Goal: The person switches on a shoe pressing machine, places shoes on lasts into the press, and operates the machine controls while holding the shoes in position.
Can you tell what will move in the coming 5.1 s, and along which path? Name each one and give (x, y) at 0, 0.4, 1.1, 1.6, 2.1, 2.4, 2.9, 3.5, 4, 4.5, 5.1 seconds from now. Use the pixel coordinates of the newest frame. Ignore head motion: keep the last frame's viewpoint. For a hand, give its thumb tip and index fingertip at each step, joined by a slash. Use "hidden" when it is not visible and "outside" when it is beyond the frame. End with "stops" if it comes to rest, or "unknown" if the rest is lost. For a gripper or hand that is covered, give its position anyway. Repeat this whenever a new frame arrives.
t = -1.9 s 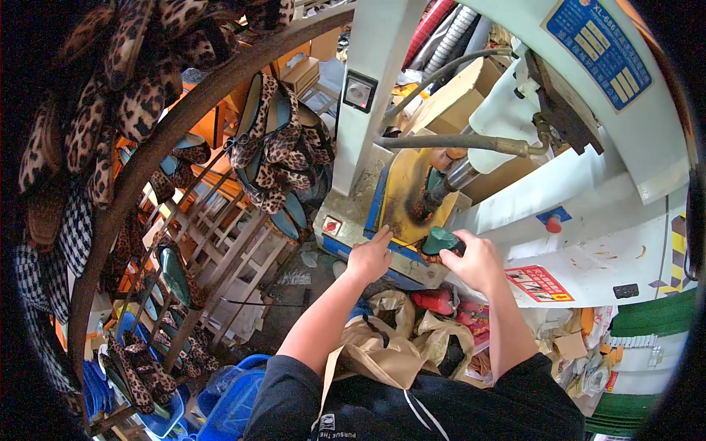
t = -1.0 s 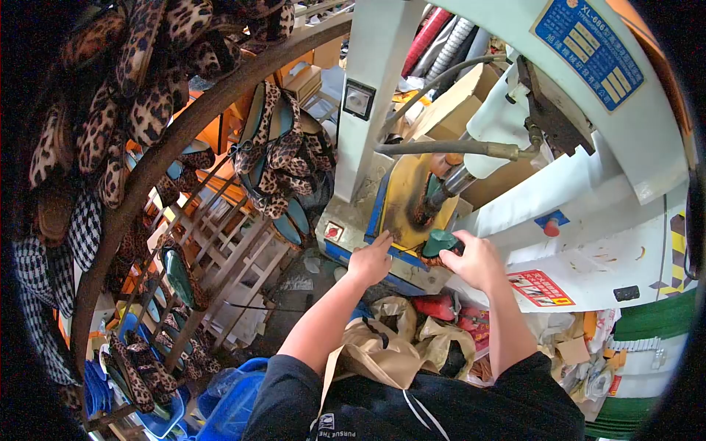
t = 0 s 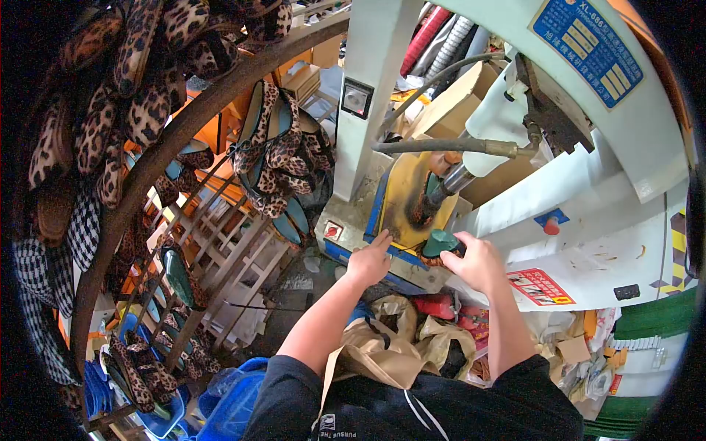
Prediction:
left hand: (386, 260)/(388, 237) (368, 168)/(355, 156) (362, 108)/(344, 99) (362, 107)/(346, 102) (356, 109)/(351, 95) (358, 110)/(347, 94) (361, 108)/(344, 99) (363, 105)/(345, 103) (349, 145)/(342, 141) (392, 253)/(391, 233) (392, 250)/(391, 238)

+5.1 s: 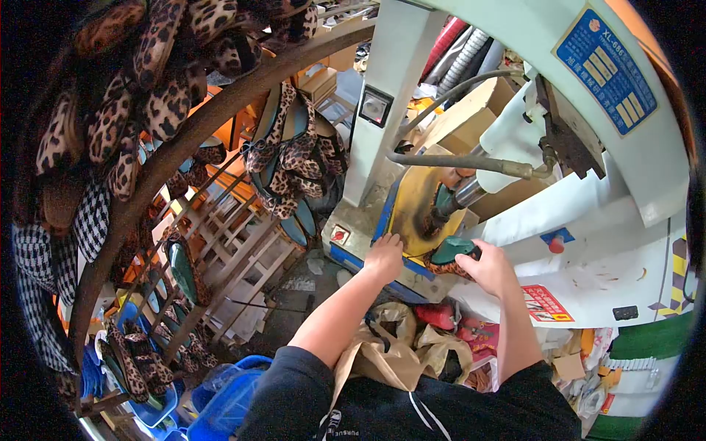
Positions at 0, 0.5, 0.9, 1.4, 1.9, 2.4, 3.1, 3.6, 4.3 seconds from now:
leopard-print shoe on a green last: (453, 255) (465, 263) (471, 235) (472, 229) (470, 224) stops
right hand: (461, 258)/(469, 248) (478, 274)/(479, 267) (482, 246)/(485, 240) (481, 240)/(482, 228) (479, 231)/(479, 224) stops

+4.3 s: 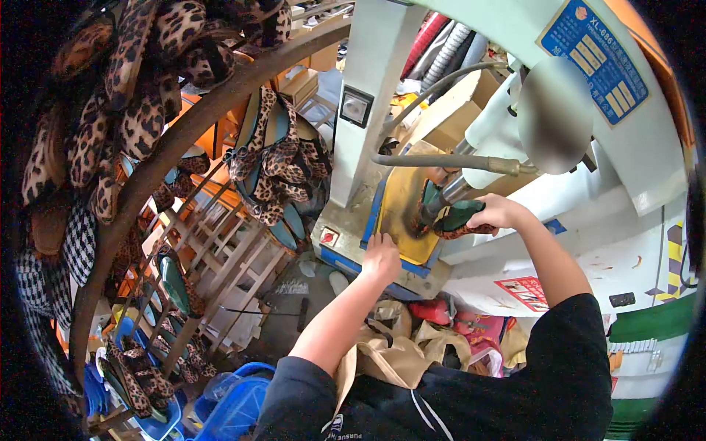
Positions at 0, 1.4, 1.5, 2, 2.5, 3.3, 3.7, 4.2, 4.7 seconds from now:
leopard-print shoe on a green last: (460, 218) (456, 228) (457, 231) (448, 272) (398, 329) (348, 317) (353, 320) (354, 322) (356, 324)
left hand: (394, 255)/(389, 249) (391, 256)/(389, 244) (389, 259)/(389, 242) (361, 326)/(358, 304) (397, 347)/(395, 330) (347, 336)/(349, 321) (354, 341)/(351, 322) (357, 344)/(350, 324) (360, 345)/(356, 325)
right hand: (471, 224)/(472, 220) (464, 243)/(463, 227) (466, 247)/(464, 230) (454, 296)/(456, 268) (489, 276)/(488, 273) (543, 235)/(541, 238) (542, 241)/(539, 245) (543, 235)/(539, 235) (542, 243)/(538, 243)

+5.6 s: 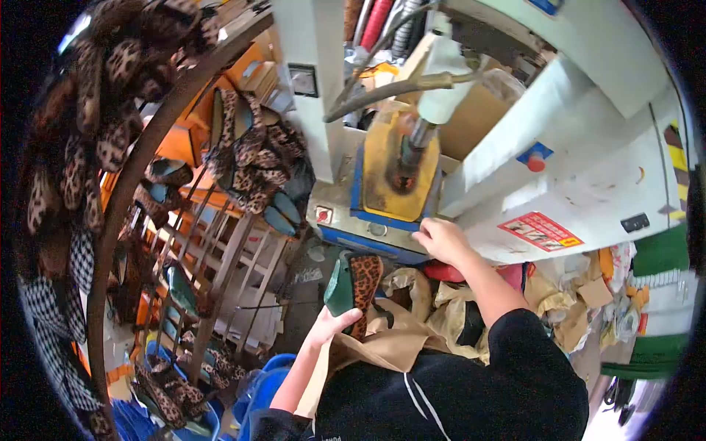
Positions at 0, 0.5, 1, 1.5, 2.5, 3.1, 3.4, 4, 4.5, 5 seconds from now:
leopard-print shoe on a green last: (352, 288) (285, 322) (296, 320) (258, 297) (208, 228) stops
left hand: (359, 311)/(354, 289) (290, 333)/(299, 324) (306, 335)/(308, 322) (273, 305)/(265, 296) (240, 223)/(240, 216) stops
right hand: (417, 231)/(427, 232) (392, 218)/(402, 212) (392, 217)/(401, 211) (393, 217)/(399, 206) (392, 175)/(408, 168) (390, 173)/(415, 168) (389, 176)/(413, 170) (395, 187)/(411, 176) (428, 215)/(420, 230) (424, 213)/(416, 233)

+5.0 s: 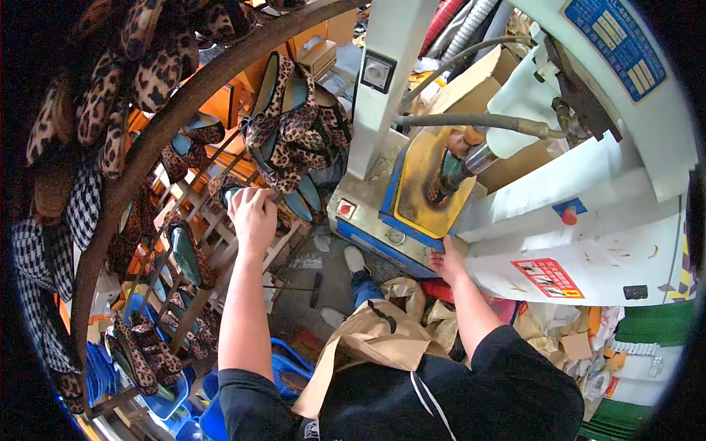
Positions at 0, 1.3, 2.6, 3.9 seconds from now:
right hand: (448, 233)/(435, 250) (392, 221)/(388, 195) (391, 220)/(393, 201) (392, 215)/(395, 202)

